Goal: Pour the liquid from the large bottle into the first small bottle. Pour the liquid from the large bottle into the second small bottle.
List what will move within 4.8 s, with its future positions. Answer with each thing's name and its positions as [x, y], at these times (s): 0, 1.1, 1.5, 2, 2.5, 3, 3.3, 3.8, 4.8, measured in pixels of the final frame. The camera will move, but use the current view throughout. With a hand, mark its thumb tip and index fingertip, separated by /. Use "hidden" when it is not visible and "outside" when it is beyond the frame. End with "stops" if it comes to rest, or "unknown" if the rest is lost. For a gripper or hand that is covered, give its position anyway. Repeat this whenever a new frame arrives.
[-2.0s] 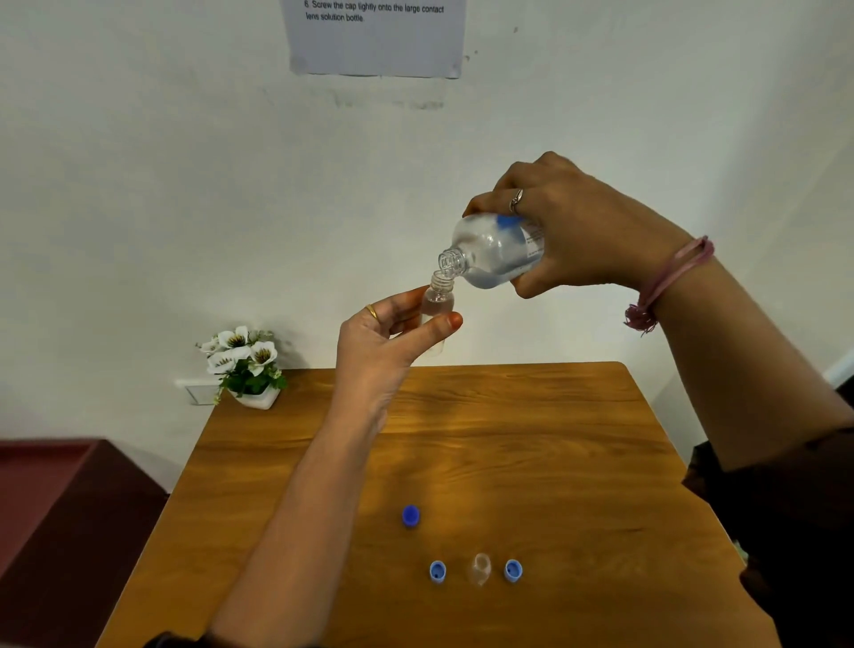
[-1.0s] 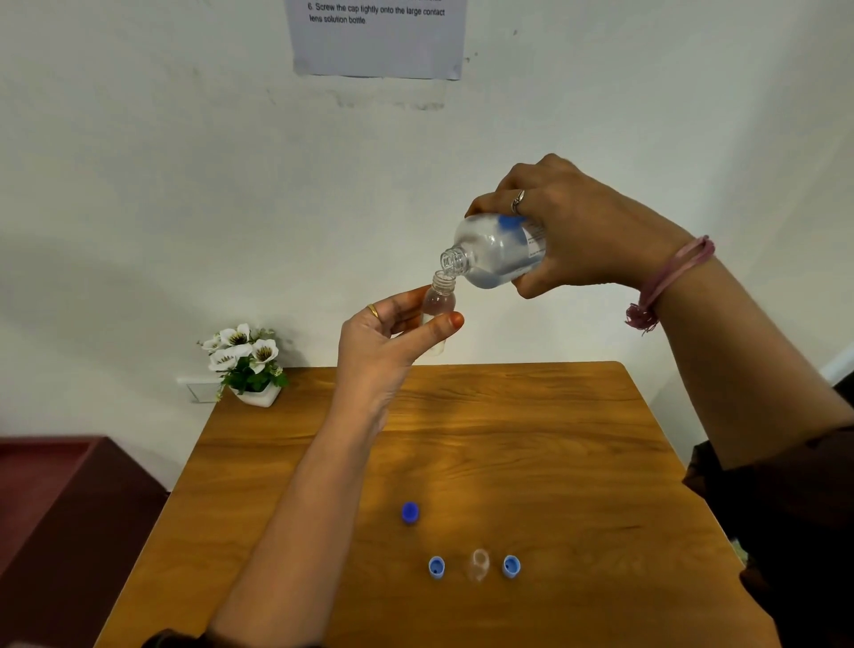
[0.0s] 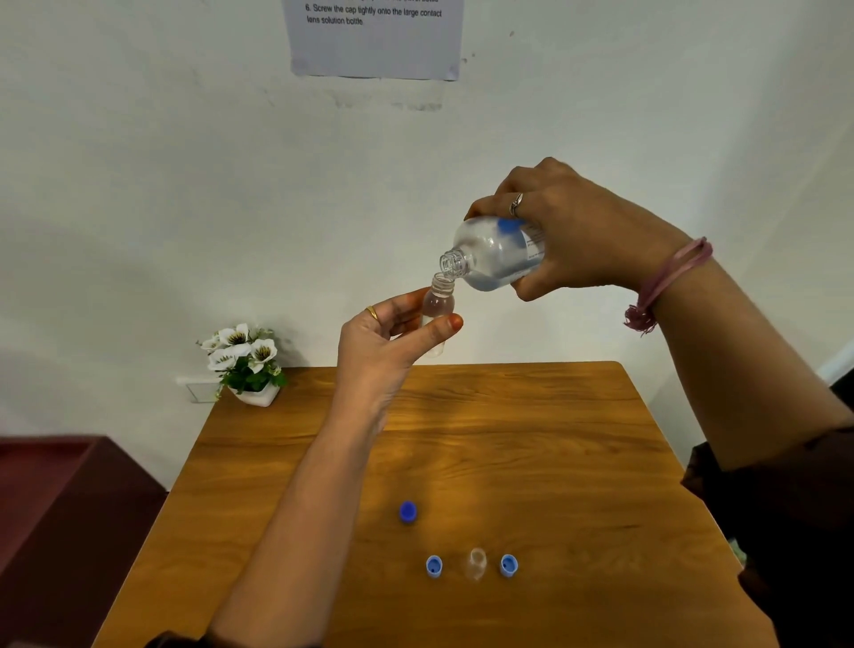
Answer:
large clear bottle: [498, 253] [501, 257] [492, 269] [483, 316] [476, 389] [476, 428] [478, 438] [481, 451] [492, 448]
small clear bottle: [438, 310] [439, 316] [432, 320] [422, 336] [398, 417] [391, 502] [391, 535] [392, 558] [395, 567]
left hand: [459, 319]/[440, 292] [460, 326]/[441, 297] [454, 327]/[435, 300] [443, 344]/[424, 313] [417, 430]/[397, 396] [409, 521]/[393, 488] [403, 560]/[392, 526] [408, 578]/[390, 546] [418, 566]/[380, 500]
right hand: [510, 288]/[472, 204] [512, 292]/[474, 205] [501, 310]/[472, 229] [472, 345]/[470, 276] [462, 413]/[475, 351] [459, 449]/[477, 398] [460, 459]/[484, 408] [463, 472]/[485, 423] [474, 470]/[496, 422]

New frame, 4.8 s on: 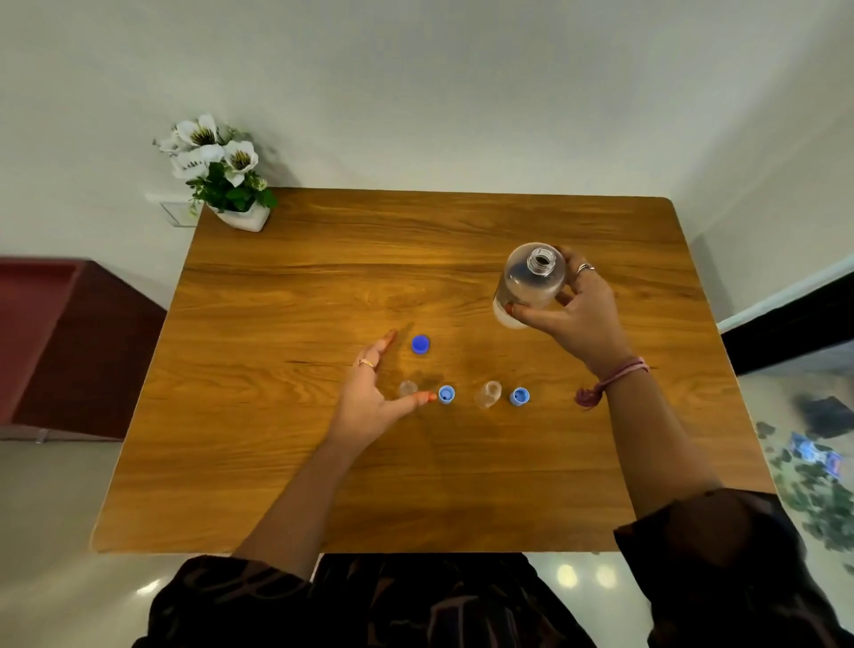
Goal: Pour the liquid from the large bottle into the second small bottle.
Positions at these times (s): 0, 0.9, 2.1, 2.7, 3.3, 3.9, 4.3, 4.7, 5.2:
large clear bottle: [528, 283] [565, 281] outside outside outside outside outside stops
small clear bottle: [488, 394] [487, 388] [507, 40] outside outside stops
left hand: [434, 395]/[393, 333] [497, 399]/[488, 371] [526, 66]/outside [515, 20]/outside [523, 11]/outside [521, 4]/outside stops
right hand: [505, 306]/[535, 254] [548, 307]/[573, 249] [574, 89]/outside [580, 22]/outside outside outside outside outside outside

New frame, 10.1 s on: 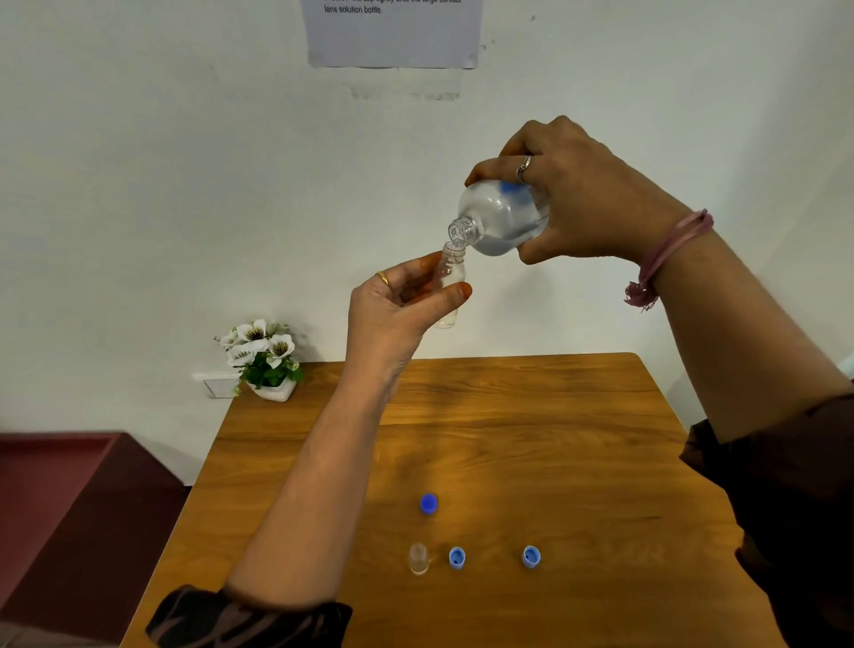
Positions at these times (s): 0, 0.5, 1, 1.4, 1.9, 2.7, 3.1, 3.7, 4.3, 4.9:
large clear bottle: [502, 218] [501, 217] [500, 219] [501, 219] [500, 221] [502, 225] [503, 224] [508, 231] stops
small clear bottle: [450, 283] [449, 283] [448, 284] [447, 285] [447, 287] [447, 291] [447, 289] [450, 295] [451, 302] [449, 304]
left hand: [466, 290]/[450, 254] [466, 292]/[450, 254] [468, 292]/[449, 256] [465, 292]/[449, 255] [466, 296]/[449, 258] [466, 298]/[447, 260] [467, 297]/[447, 259] [470, 301]/[450, 262] [472, 306]/[451, 268] [470, 311]/[450, 270]
right hand: [515, 252]/[477, 171] [515, 251]/[474, 171] [515, 251]/[473, 171] [516, 252]/[475, 171] [515, 255]/[473, 173] [516, 257]/[474, 174] [520, 264]/[477, 178] [522, 271]/[482, 185] stops

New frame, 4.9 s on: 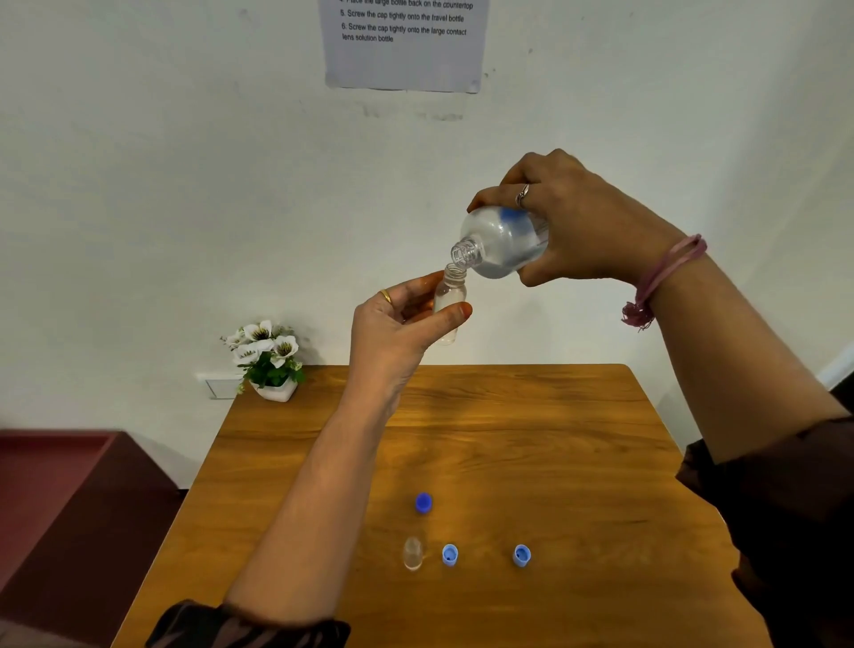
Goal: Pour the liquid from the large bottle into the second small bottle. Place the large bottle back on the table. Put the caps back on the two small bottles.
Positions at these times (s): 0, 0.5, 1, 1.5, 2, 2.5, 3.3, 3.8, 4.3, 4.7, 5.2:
large clear bottle: [503, 242] [502, 243] [501, 243] [503, 270] [496, 390] [470, 463] [467, 470] stops
small clear bottle: [450, 302] [449, 303] [447, 301] [449, 306] [457, 355] [457, 431] [494, 517] [497, 547] stops
left hand: [468, 308]/[451, 271] [468, 309]/[451, 274] [465, 307]/[447, 273] [465, 313]/[448, 277] [472, 365]/[452, 333] [471, 444]/[453, 413] [507, 535]/[491, 501] [511, 560]/[495, 530] [507, 562]/[485, 526] [492, 558]/[477, 517] [425, 575]/[389, 528]
right hand: [515, 276]/[478, 197] [514, 275]/[477, 198] [513, 277]/[476, 197] [500, 309]/[481, 237] [483, 409]/[494, 359] [460, 479]/[474, 438] [508, 510]/[518, 461] [550, 531]/[552, 503] [549, 526]/[546, 504] [514, 503]/[516, 501] [448, 542]/[439, 532]

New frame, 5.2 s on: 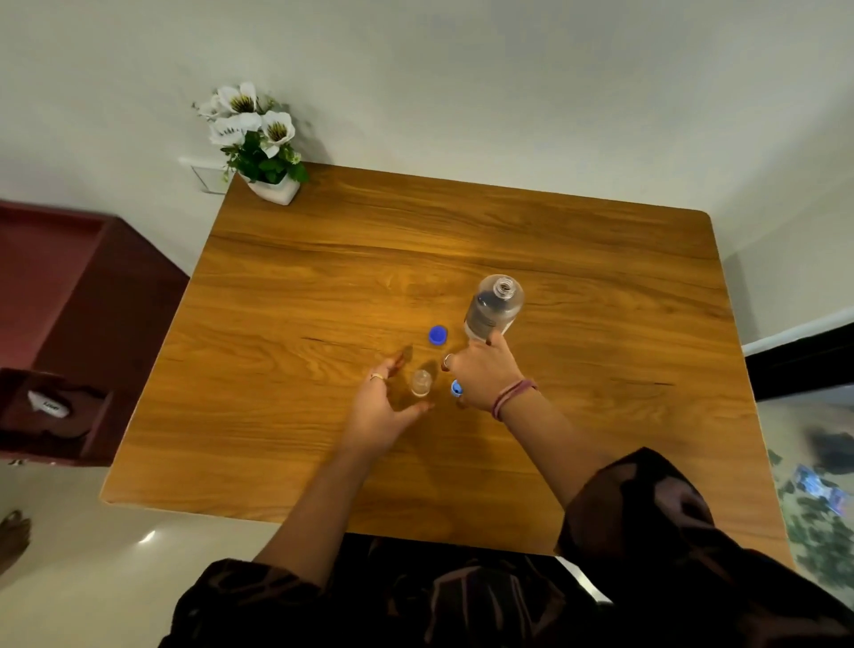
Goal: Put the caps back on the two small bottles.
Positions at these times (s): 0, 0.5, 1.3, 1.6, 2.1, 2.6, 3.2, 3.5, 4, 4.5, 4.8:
small clear bottle: [422, 382] [420, 382] [418, 323] [441, 261] [496, 135] [549, 2] outside outside outside outside outside
light blue cap: [456, 389] [452, 371] [455, 307] [486, 227] [581, 16] outside outside outside outside outside outside
left hand: [432, 404]/[399, 356] [427, 397]/[413, 361] [437, 341]/[432, 297] [453, 288]/[443, 235] [512, 166]/[492, 89] [568, 27]/outside outside outside outside outside outside
right hand: [460, 378]/[452, 367] [443, 372]/[443, 357] [442, 326]/[463, 296] [476, 251]/[483, 207] [574, 45]/outside outside outside outside outside outside outside

